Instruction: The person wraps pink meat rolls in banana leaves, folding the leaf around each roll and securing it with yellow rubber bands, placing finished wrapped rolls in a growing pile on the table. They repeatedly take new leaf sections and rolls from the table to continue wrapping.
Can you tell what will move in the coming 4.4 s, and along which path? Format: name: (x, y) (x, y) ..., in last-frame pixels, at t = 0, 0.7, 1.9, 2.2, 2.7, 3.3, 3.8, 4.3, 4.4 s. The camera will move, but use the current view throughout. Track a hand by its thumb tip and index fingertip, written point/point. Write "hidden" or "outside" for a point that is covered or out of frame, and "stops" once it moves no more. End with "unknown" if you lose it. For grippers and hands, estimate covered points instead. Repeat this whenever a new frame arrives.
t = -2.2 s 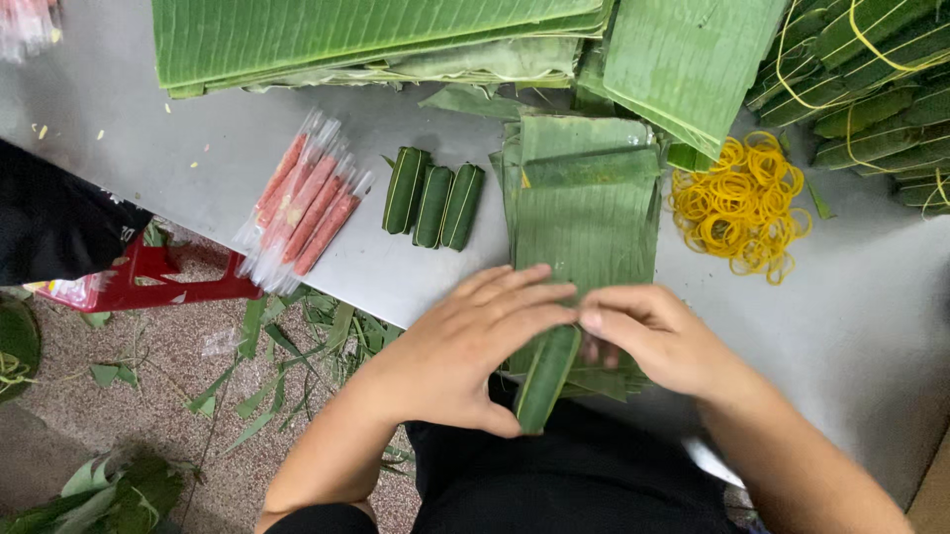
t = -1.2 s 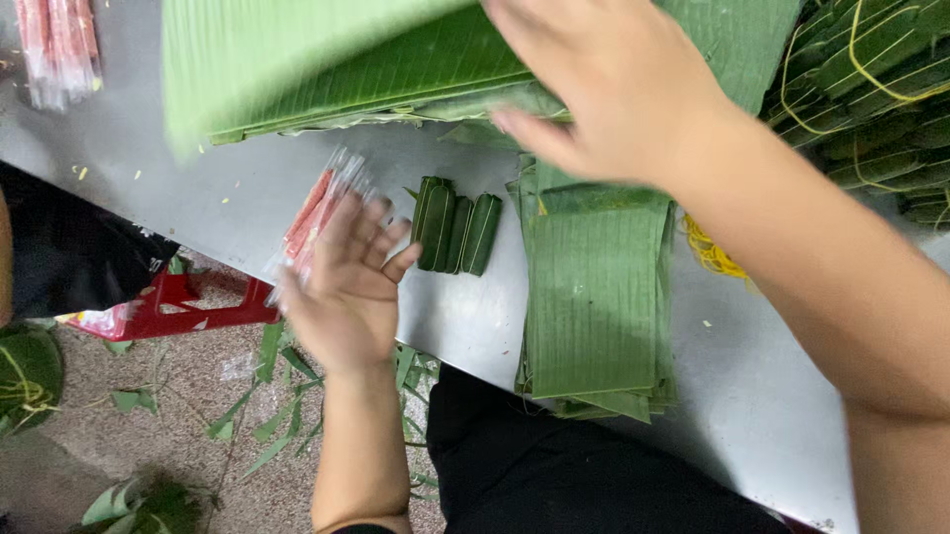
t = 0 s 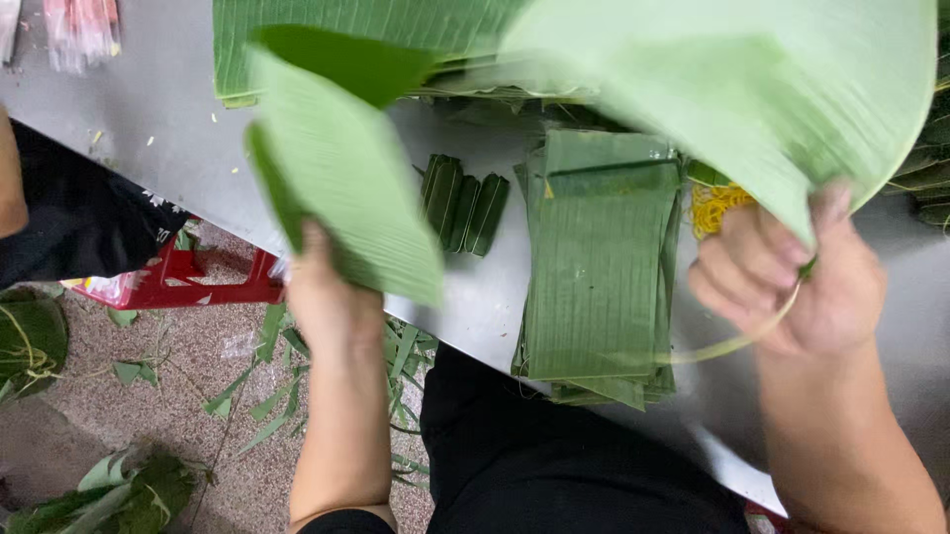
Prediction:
large banana leaf: (742, 89) (713, 77) stops
banana leaf wrapper: (344, 171) (515, 191) (496, 219) (338, 184) (381, 175) (435, 198) (464, 213) (530, 196) (523, 187)
left hand: (322, 222)/(325, 194) (441, 277)/(474, 254) (486, 243)/(507, 244) (366, 213)/(394, 187) (429, 201)/(456, 168) (469, 220)/(487, 199) (462, 251)/(492, 221) (511, 247)/(546, 238) (529, 246)/(558, 242)
right hand: (807, 195)/(780, 272) (557, 338)/(527, 364) (575, 265)/(582, 255) (649, 197)/(629, 206) (558, 318)/(540, 312) (440, 221)/(473, 177) (529, 242)/(545, 207) (586, 229)/(592, 215) (583, 236)/(588, 214)

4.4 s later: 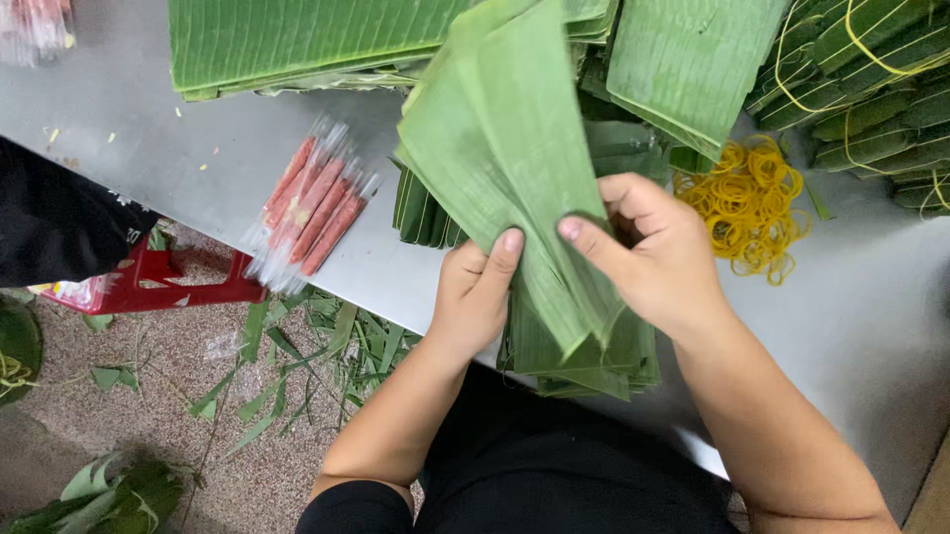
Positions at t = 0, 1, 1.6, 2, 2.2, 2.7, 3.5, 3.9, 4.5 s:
banana leaf wrapper: (505, 178) (430, 213) (560, 362) (573, 350) (589, 260) (569, 276) (567, 280) (565, 276) (560, 263)
pink meat roll in plastic: hidden hidden hidden hidden hidden (373, 242) (564, 305) hidden hidden
left hand: (513, 238)/(542, 233) (478, 274)/(504, 248) (571, 335)/(585, 324) (561, 358)/(562, 341) (401, 263)/(389, 249) (387, 261)/(377, 248) (545, 325)/(540, 308) (547, 300)/(547, 279) (552, 327)/(559, 302)

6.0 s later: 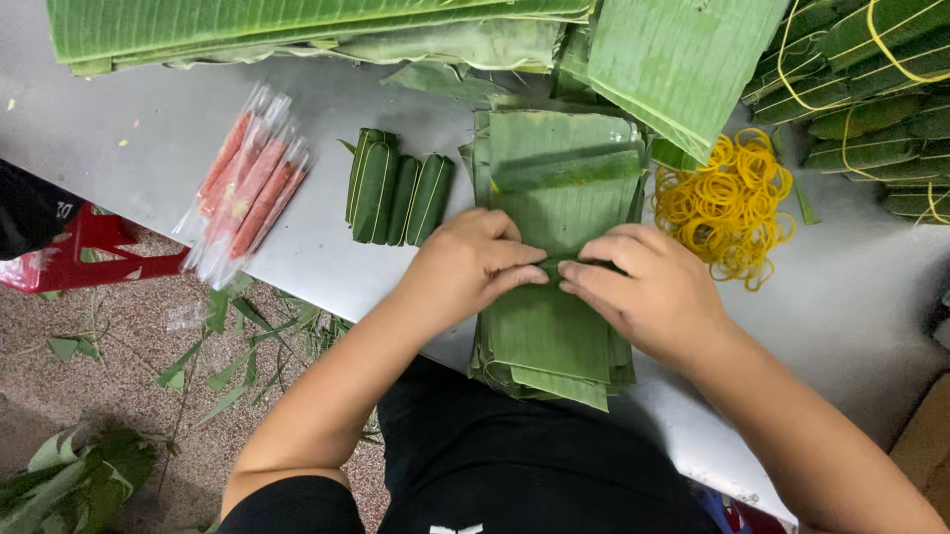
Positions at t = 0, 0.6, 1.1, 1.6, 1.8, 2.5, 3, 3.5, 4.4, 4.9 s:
banana leaf wrapper: (551, 270) (562, 228) (550, 225) (545, 266) (537, 292) (558, 309) (535, 374) (573, 344) (552, 328) (527, 285)
rectangular banana leaf sheet: (561, 230) (562, 199) (550, 226) hidden hidden hidden hidden hidden hidden hidden
left hand: (540, 283)/(539, 259) (545, 245)/(544, 217) (541, 257)/(534, 186) (547, 294)/(560, 250) (537, 315)/(542, 298) (564, 345)/(562, 255) (542, 348)/(589, 345) (550, 399)/(574, 275) (552, 387)/(527, 263) (514, 356)/(538, 224)
right hand: (572, 292)/(568, 270) (573, 252)/(573, 216) (577, 253)/(575, 212) (580, 289)/(583, 218) (562, 357)/(567, 280) (557, 360)/(569, 285) (560, 359)/(562, 340) (599, 297)/(581, 277) (665, 200)/(675, 199) (577, 301)/(580, 294)

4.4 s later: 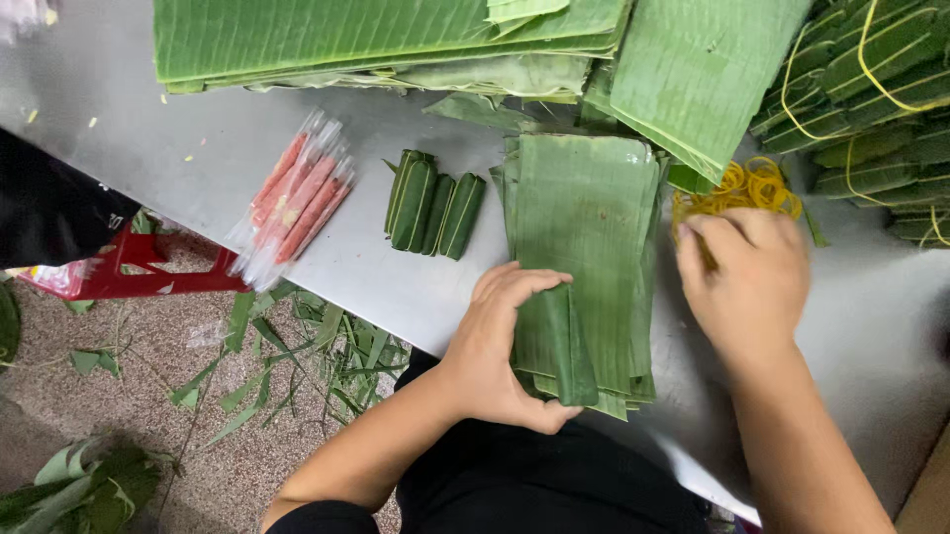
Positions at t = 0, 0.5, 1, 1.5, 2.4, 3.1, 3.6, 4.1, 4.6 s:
banana leaf wrapper: (570, 344) (548, 299) (544, 324) (460, 230) (555, 348) (448, 207) (444, 213) (439, 221) (439, 221)
banana leaf wrapper: (525, 12) (525, 12) (525, 12) (525, 12) (525, 12) hidden hidden (623, 246) (572, 350)
yellow rubber band: hidden (579, 313) (576, 314) (513, 308) (538, 348) hidden hidden hidden hidden
left hand: (569, 404)/(547, 280) (536, 365)/(558, 244) (552, 383)/(548, 264) (476, 271)/(502, 213) (558, 419)/(559, 282) (454, 281)/(454, 210) (468, 221)/(478, 162) (557, 299)/(581, 297) (586, 343)/(584, 337)
right hand: (678, 228)/(688, 227) (594, 320)/(597, 313) (604, 365)/(598, 362) (570, 400)/(569, 367) (590, 328)/(553, 300) unknown

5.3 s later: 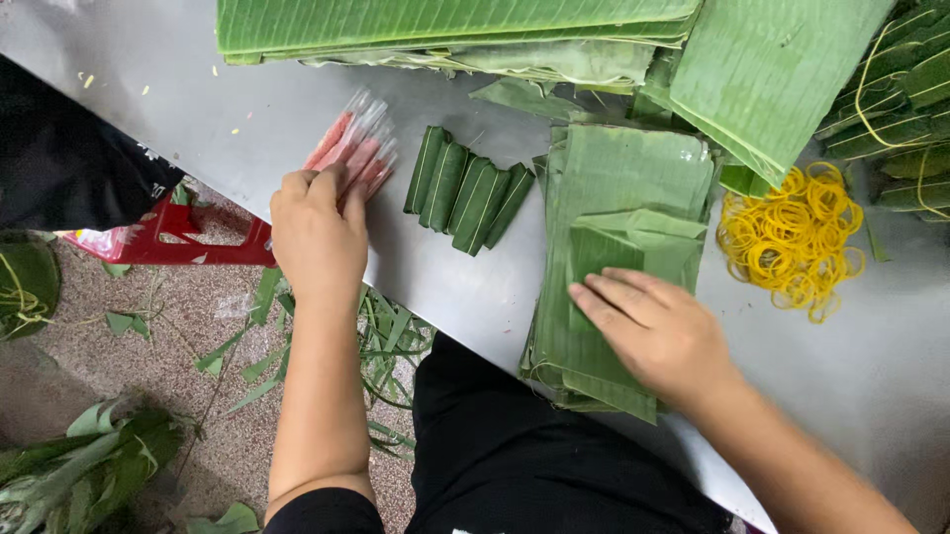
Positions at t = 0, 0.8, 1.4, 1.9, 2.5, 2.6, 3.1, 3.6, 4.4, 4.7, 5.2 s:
banana leaf wrapper: (623, 274) (612, 272) (613, 280) (610, 272) (600, 256) (602, 266) (611, 289) (604, 294) (612, 239) (606, 231) (596, 268)
pink meat roll in plastic: (350, 166) (551, 300) (602, 298) hidden hidden hidden hidden hidden hidden hidden hidden
rectangular banana leaf sheet: (632, 190) (632, 190) (632, 190) (632, 190) (632, 190) (632, 190) (632, 190) (622, 236) (621, 200) (615, 210) hidden
left hand: (358, 185)/(338, 169) (552, 315)/(546, 283) (569, 298)/(559, 294) (588, 295)/(596, 273) (582, 372)/(582, 346) (575, 386)/(587, 356) (588, 294)/(589, 266) (594, 310)/(591, 286) (594, 265)/(598, 231) (594, 252)/(596, 213) (602, 295)/(607, 241)
right hand: (608, 313)/(580, 283) (612, 324)/(600, 291) (634, 310)/(653, 306) (620, 310)/(617, 278) (625, 287)/(620, 256) (617, 302)/(614, 271) (624, 304)/(642, 270) (621, 321)/(619, 283) (621, 261)/(624, 218) (635, 270)/(621, 228) (629, 282)/(633, 213)

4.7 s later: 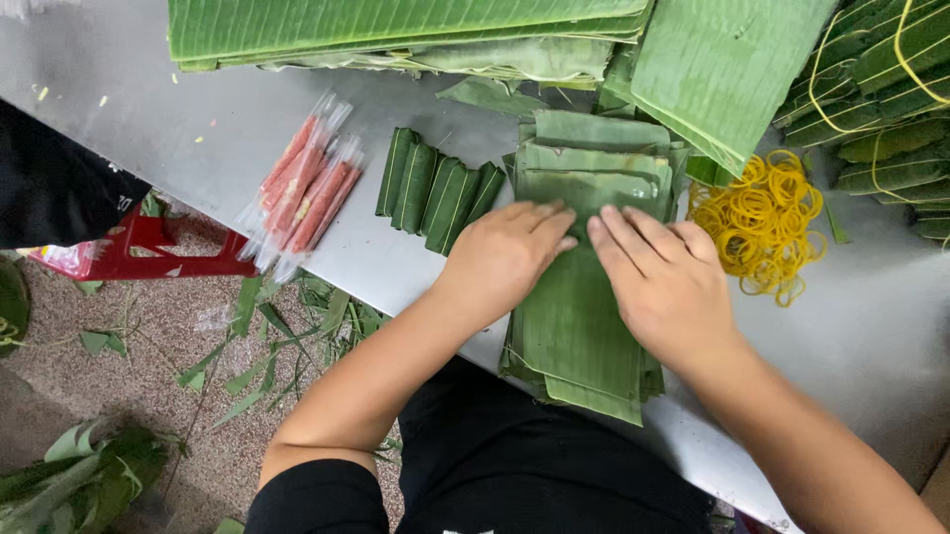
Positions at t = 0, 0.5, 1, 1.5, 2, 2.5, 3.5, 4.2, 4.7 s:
banana leaf wrapper: (582, 225) (573, 263) (497, 249) (551, 308) (590, 332) (586, 350) (601, 359) (598, 354) (589, 305)
left hand: (572, 247)/(571, 208) (580, 289)/(582, 235) (493, 265)/(496, 214) (566, 322)/(568, 287) (564, 391)/(585, 251) (587, 365)/(593, 280) (573, 402)/(619, 311) (593, 416)/(585, 289) (546, 354)/(616, 248)
right hand: (612, 262)/(596, 222) (606, 275)/(607, 207) (573, 378)/(587, 340) (570, 365)/(578, 302) (583, 385)/(609, 283) (585, 386)/(576, 320) (629, 322)/(611, 307) (703, 225)/(712, 220) (641, 302)/(642, 302)

